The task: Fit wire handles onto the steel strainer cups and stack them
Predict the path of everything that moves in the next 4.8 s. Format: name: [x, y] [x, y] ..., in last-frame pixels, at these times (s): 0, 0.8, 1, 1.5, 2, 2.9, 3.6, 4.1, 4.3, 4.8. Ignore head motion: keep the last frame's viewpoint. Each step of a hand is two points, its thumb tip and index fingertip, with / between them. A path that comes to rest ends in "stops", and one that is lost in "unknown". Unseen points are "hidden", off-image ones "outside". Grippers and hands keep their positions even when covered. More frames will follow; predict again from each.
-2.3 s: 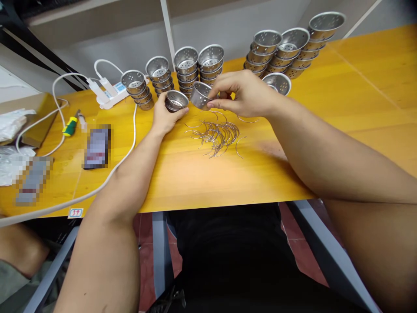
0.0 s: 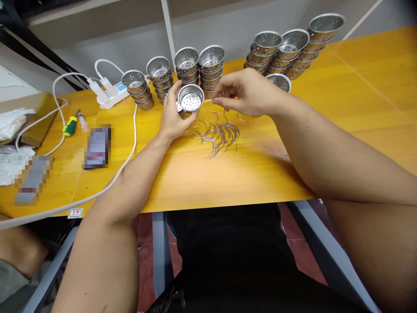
perforated steel strainer cup: [190, 99] [195, 105] stops
curved wire handle: [208, 101] [200, 93] [201, 92] [201, 95] [199, 105] [200, 109] [198, 105] stops
left hand: [200, 116]/[181, 82] [210, 119]/[193, 89] [209, 125]/[194, 89] [210, 126]/[197, 92] [206, 121]/[200, 100] [208, 123]/[200, 98] [204, 120]/[195, 92] stops
right hand: [207, 108]/[209, 105] [200, 94]/[200, 94] [197, 97]/[205, 98] [198, 98]/[204, 98] [204, 112]/[203, 106] [200, 116]/[208, 108] [204, 110]/[202, 108] [204, 117]/[202, 108] [204, 118]/[202, 112] [204, 118]/[198, 114]

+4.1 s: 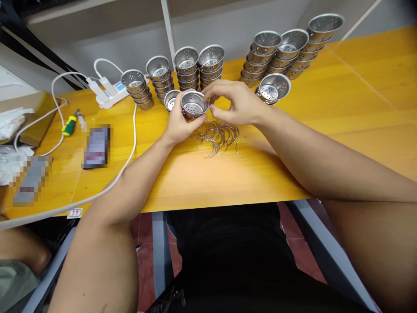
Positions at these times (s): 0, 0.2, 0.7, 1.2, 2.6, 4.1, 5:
perforated steel strainer cup: [194, 105] [194, 106] [196, 107] [200, 109] [290, 103] stops
perforated steel strainer cup: [171, 101] [171, 101] [171, 101] [171, 101] [177, 101] [201, 107] [206, 115]
curved wire handle: [198, 104] [198, 104] [199, 105] [200, 108] hidden [287, 104] [287, 104]
curved wire handle: hidden hidden hidden hidden hidden [221, 126] [215, 105]
left hand: [203, 120]/[194, 90] [203, 120]/[194, 91] [205, 122]/[194, 93] [207, 129]/[196, 90] [193, 107]/[170, 82] [210, 122]/[199, 95] [217, 134]/[206, 103]
right hand: [204, 117]/[201, 108] [204, 118]/[202, 112] [203, 117]/[198, 113] [195, 126]/[192, 97] [282, 106]/[293, 77] [222, 131]/[220, 134] [215, 112]/[219, 112]

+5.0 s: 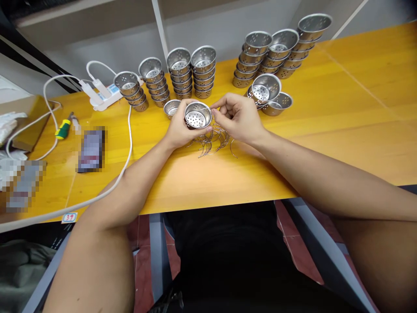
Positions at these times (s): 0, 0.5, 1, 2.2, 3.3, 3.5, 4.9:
perforated steel strainer cup: [197, 116] [199, 112] [201, 116] [199, 117] [197, 112] [202, 116] [272, 109]
curved wire handle: [206, 107] [207, 105] [208, 106] [204, 117] [202, 114] [203, 119] [270, 110]
left hand: [210, 135]/[199, 104] [206, 131]/[197, 97] [209, 136]/[201, 101] [210, 136]/[204, 106] [208, 129]/[198, 95] [212, 135]/[202, 97] [207, 132]/[206, 104]
right hand: [206, 113]/[211, 114] [206, 111]/[212, 109] [205, 111]/[210, 111] [206, 129]/[210, 117] [203, 129]/[201, 118] [200, 139]/[197, 120] [261, 124]/[265, 102]

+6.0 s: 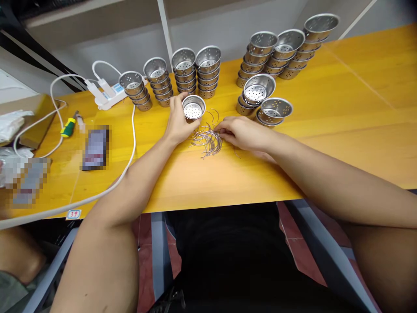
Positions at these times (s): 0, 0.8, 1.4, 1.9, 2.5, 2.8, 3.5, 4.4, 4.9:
perforated steel strainer cup: [193, 109] [196, 109] [195, 109] [194, 108] [192, 109] [195, 111] [213, 128] [211, 117] [213, 118]
curved wire handle: hidden hidden hidden [206, 133] [218, 126] [213, 118] [218, 105] stops
left hand: [202, 121]/[186, 95] [203, 122]/[191, 97] [205, 121]/[191, 97] [204, 121]/[191, 97] [204, 121]/[192, 98] [207, 126]/[196, 98] [222, 149]/[221, 118] [219, 134]/[211, 103] [221, 135]/[214, 104]
right hand: [220, 134]/[213, 134] [226, 151]/[218, 151] [204, 144]/[202, 148] [204, 139]/[207, 137] [223, 108]/[223, 106] [215, 118]/[220, 107] [219, 109]/[220, 106] [210, 113]/[217, 111] [211, 111]/[219, 109]

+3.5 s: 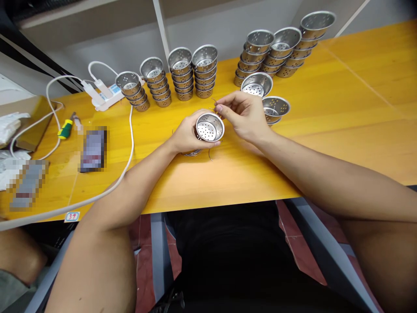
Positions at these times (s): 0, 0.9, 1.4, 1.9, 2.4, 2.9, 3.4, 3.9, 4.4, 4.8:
perforated steel strainer cup: [209, 128] [206, 117] [208, 118] [208, 118] [203, 115] [205, 117] [205, 117] [198, 108] [198, 109] [202, 110]
curved wire handle: [214, 104] [211, 105] [213, 107] [211, 111] [210, 116] [210, 120] [209, 120] [203, 106] [202, 107] [203, 110]
left hand: [219, 148]/[218, 118] [216, 133]/[207, 102] [218, 134]/[210, 103] [218, 140]/[212, 104] [213, 131]/[209, 105] [216, 138]/[213, 106] [215, 136]/[211, 103] [205, 124]/[195, 95] [206, 123]/[198, 96] [207, 128]/[202, 98]
right hand: [215, 108]/[216, 106] [207, 112]/[214, 110] [207, 110]/[215, 109] [208, 112]/[213, 110] [214, 130]/[215, 117] [211, 130]/[219, 123] [209, 130]/[216, 125] [207, 123]/[203, 109] [206, 124]/[200, 106] [203, 131]/[198, 114]

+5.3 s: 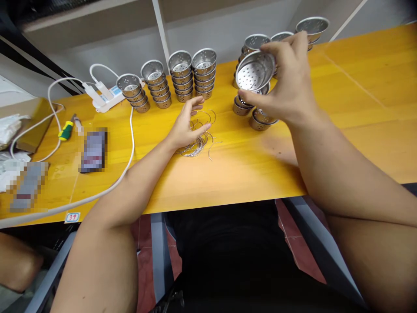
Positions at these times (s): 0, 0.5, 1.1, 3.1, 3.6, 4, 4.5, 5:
perforated steel strainer cup: [255, 72] [257, 85] [259, 80] [267, 84] stops
curved wire handle: [255, 72] [257, 85] [259, 81] [266, 85] stops
tall stack of steel strainer cups: [309, 35] [309, 35] [309, 35] [308, 51] [285, 60] [256, 71] [193, 96] [170, 97]
right hand: [239, 98]/[251, 51] [244, 109]/[249, 61] [244, 104]/[254, 58] [289, 69]/[312, 43] unknown

